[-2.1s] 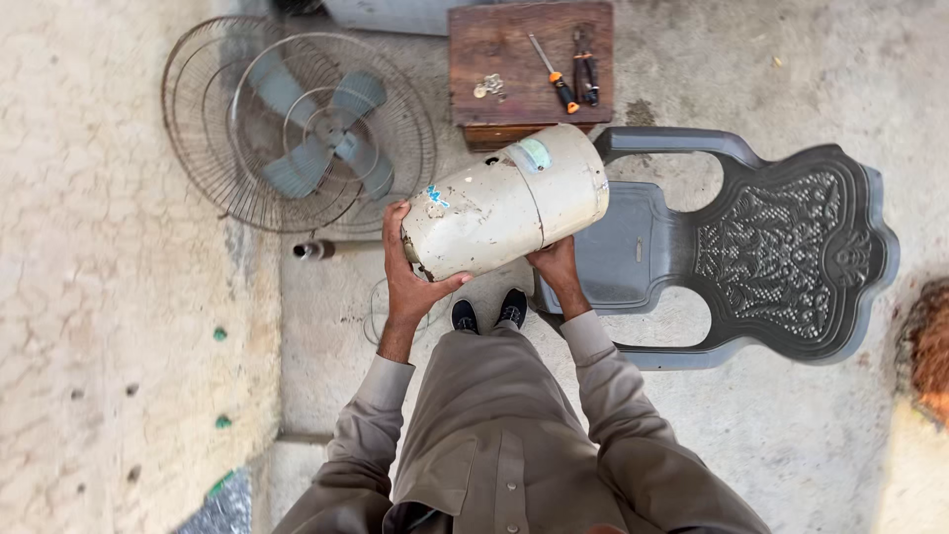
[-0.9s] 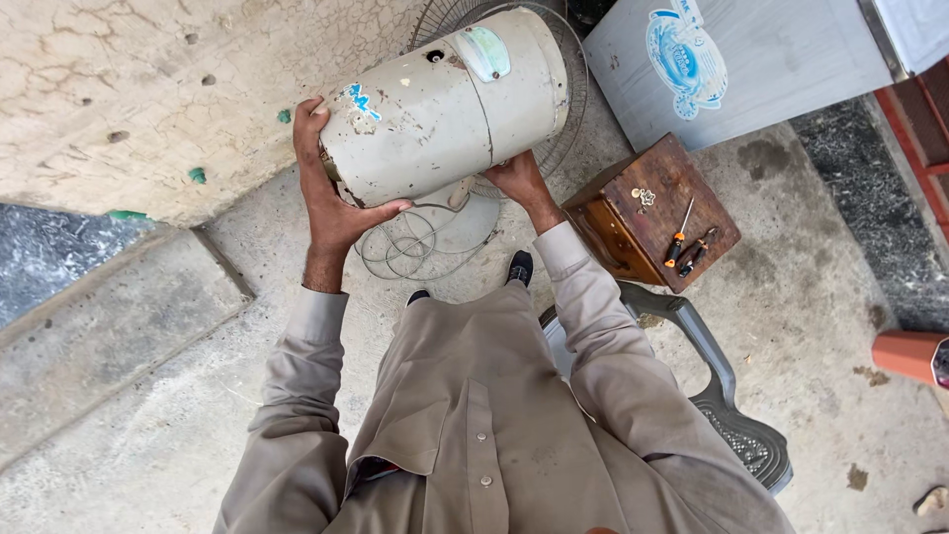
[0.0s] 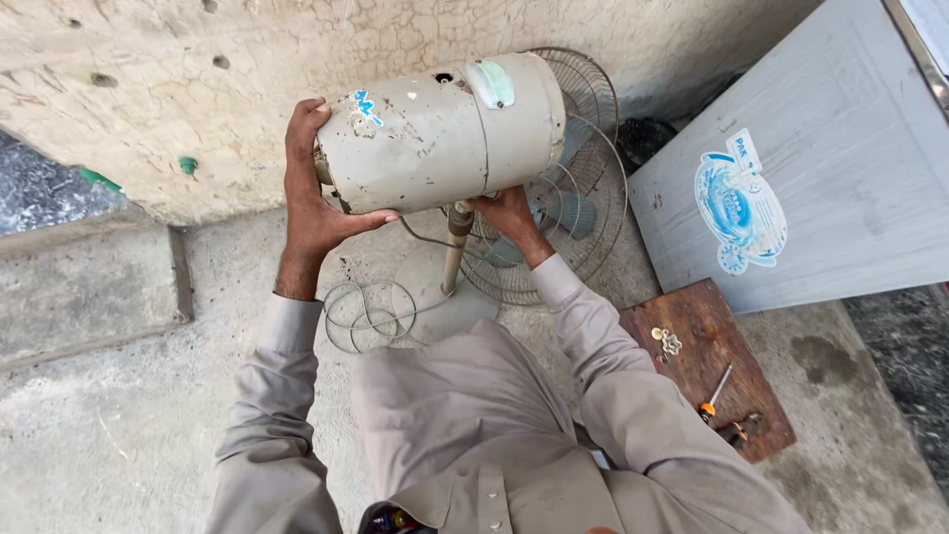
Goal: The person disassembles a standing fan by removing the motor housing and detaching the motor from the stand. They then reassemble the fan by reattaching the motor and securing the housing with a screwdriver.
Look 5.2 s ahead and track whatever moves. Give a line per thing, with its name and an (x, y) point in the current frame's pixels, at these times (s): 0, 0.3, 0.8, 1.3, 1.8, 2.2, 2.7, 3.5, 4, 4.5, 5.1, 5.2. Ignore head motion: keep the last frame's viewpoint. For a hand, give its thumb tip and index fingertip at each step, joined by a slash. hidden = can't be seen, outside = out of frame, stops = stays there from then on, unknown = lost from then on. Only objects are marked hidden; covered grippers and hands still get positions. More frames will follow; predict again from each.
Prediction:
beige cylindrical fan motor head: (440, 132) (436, 160) (427, 156) (420, 155) (423, 152) (418, 149) (418, 154) (416, 155) (417, 157) (411, 159) (420, 159) (417, 173)
left hand: (401, 223)/(322, 112) (404, 239)/(336, 146) (396, 242)/(325, 166) (381, 240)/(312, 154) (383, 236)/(315, 151) (378, 238)/(312, 153) (376, 241)/(316, 155) (368, 237)/(309, 154) (376, 241)/(317, 153) (368, 230)/(298, 152) (369, 232)/(313, 158) (366, 234)/(301, 146)
right hand: (464, 202)/(470, 184) (455, 203)/(461, 181) (452, 202)/(454, 190) (451, 202)/(459, 189) (448, 214)/(445, 201) (444, 199)/(448, 192) (444, 193)/(460, 183) (440, 209)/(445, 198) (442, 203)/(454, 194) (451, 217)/(452, 215) (437, 201)/(451, 192) (437, 201)/(451, 186)

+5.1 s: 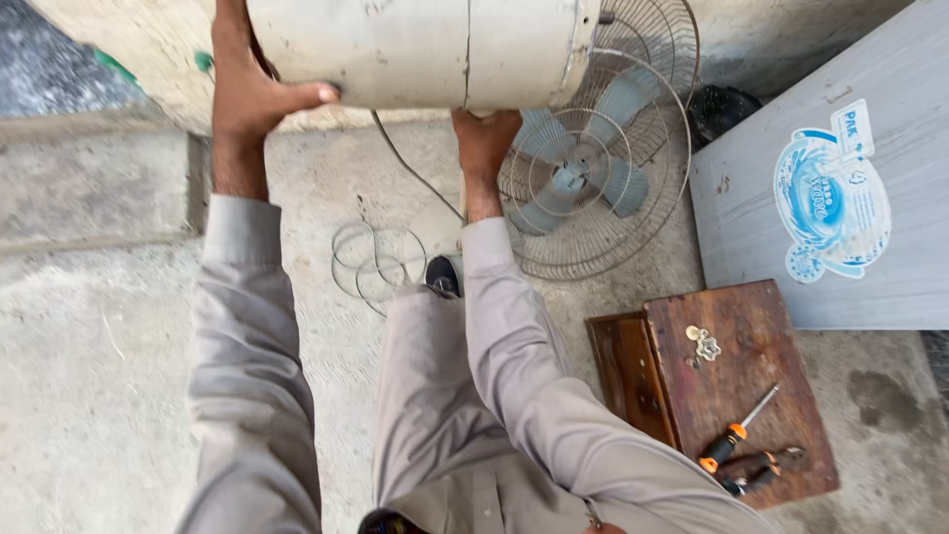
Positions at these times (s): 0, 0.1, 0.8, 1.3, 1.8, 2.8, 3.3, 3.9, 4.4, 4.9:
beige cylindrical fan motor head: (426, 36) (419, 54) (409, 45) (424, 50) (419, 43) (450, 51) (439, 57) (444, 63) (438, 66) (460, 78)
left hand: (345, 117)/outside (339, 114)/outside (304, 76)/outside (315, 87)/outside (312, 82)/outside (339, 84)/outside (324, 77)/outside (298, 61)/outside (303, 88)/(263, 12) unknown
right hand: (445, 111)/(463, 102) (445, 110)/(465, 93) (454, 135)/(456, 140) (457, 123)/(459, 126) (442, 99)/(458, 89) (461, 117)/(467, 120) (460, 131)/(461, 125) (456, 117)/(468, 116) (463, 137)/(465, 136) (465, 126)/(468, 138)

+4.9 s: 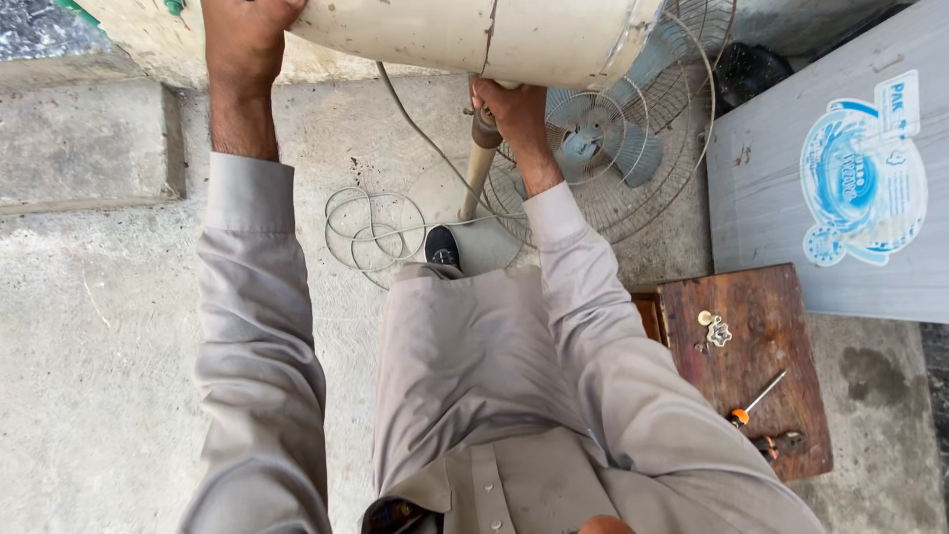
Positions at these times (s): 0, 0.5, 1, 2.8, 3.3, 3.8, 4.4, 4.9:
beige cylindrical fan motor head: (472, 28) (449, 4) outside (486, 32) (453, 13) (473, 21) (471, 30) (433, 62)
right hand: (476, 88)/(480, 102) (469, 82)/(475, 91) (470, 55)/(483, 45) outside unknown

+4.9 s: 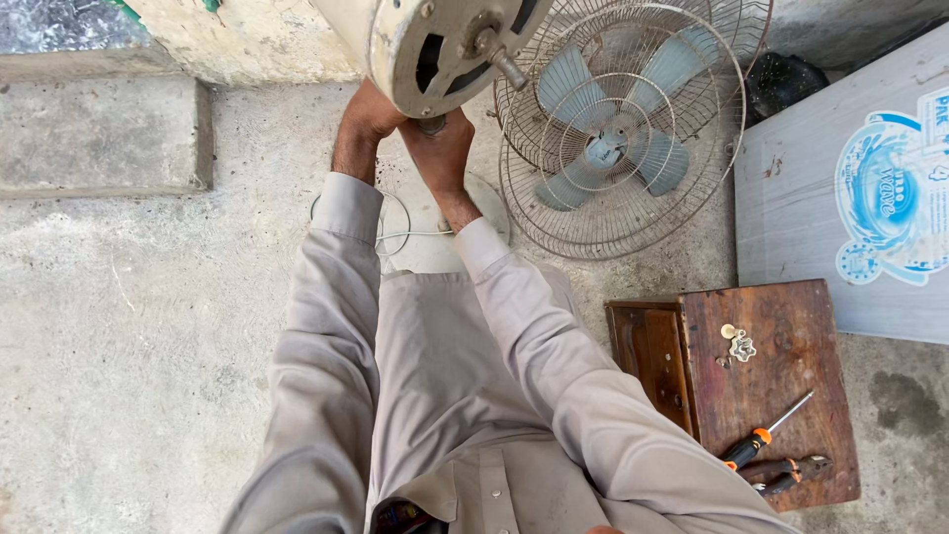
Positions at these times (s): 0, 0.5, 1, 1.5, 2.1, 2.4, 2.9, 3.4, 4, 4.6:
beige cylindrical fan motor head: (433, 37) (410, 45) (482, 57) (481, 83) hidden hidden hidden hidden hidden (572, 131)
white star-shaped clamp knob: (741, 347) (741, 347) (741, 347) (741, 347) (741, 347) (741, 347) (741, 347) (768, 329) (714, 284) (512, 172)
left hand: (439, 100)/(430, 66) (428, 83)/(421, 68) (481, 93)/(469, 62) (473, 105)/(470, 78) (519, 233)/(500, 187) (676, 296)/(687, 249) (749, 382)/(777, 341) (740, 376)/(766, 338) (718, 309)/(725, 291) (498, 159)/(496, 152)
right hand: (398, 110)/(421, 93) (400, 145)/(406, 105) (436, 137)/(455, 102) (446, 149)/(465, 115) (541, 235)/(581, 186) (676, 294)/(741, 260) (759, 346)/(800, 339) (766, 338)/(797, 337) (698, 296)/(733, 275) (510, 196)/(522, 159)

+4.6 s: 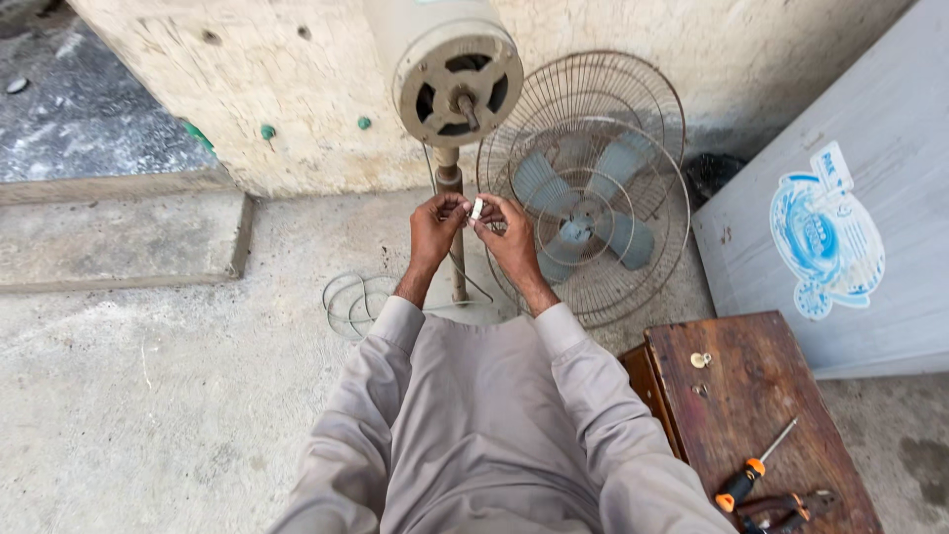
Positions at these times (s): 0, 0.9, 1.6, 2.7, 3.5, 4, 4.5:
white star-shaped clamp knob: (477, 209) (466, 191) (464, 194) (460, 191) stops
left hand: (467, 201)/(466, 198) (446, 181)/(434, 157) (446, 185)/(436, 160) (466, 198)/(431, 159) (464, 198)/(428, 159) (452, 197)/(427, 160) (456, 197)/(428, 162)
right hand: (473, 222)/(480, 192) (460, 206)/(470, 181) (468, 183)/(465, 202) (466, 210)/(473, 178) (471, 177)/(464, 206) (466, 183)/(463, 207) (453, 199)/(467, 185)

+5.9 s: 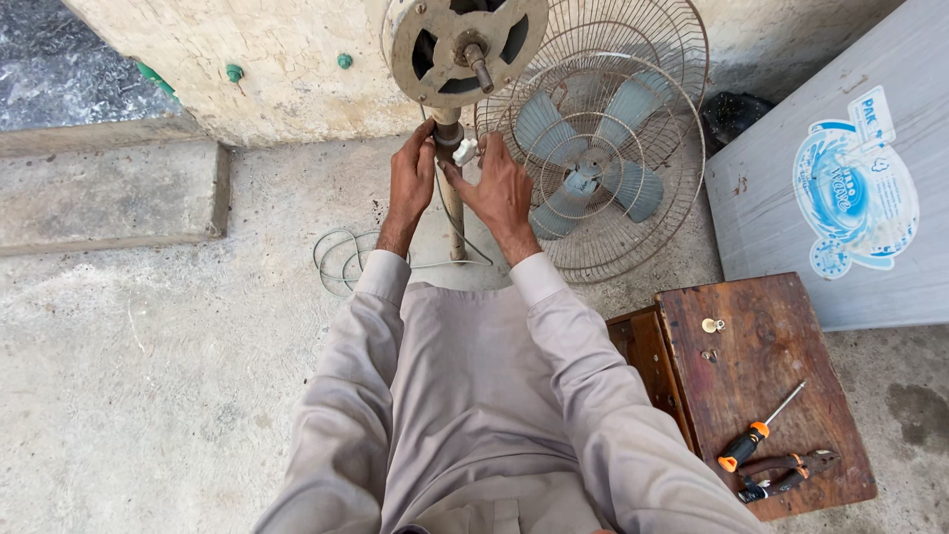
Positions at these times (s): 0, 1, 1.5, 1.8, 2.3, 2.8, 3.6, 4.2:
white star-shaped clamp knob: (464, 151) (462, 142) (460, 147) (453, 143) (473, 129) (470, 140) (468, 148) (471, 152)
left hand: (426, 140)/(429, 119) (422, 145)/(427, 119) (425, 145)/(430, 115) (437, 129)/(438, 112) (469, 127)/(470, 122) (467, 140)/(465, 115) (482, 146)/(451, 123) (483, 141)/(450, 118)
right hand: (454, 151)/(477, 150) (447, 144)/(475, 146) (473, 122)/(461, 167) (453, 140)/(473, 135) (474, 125)/(485, 129) (468, 140)/(481, 136) (460, 148)/(478, 135) (457, 154)/(476, 145)

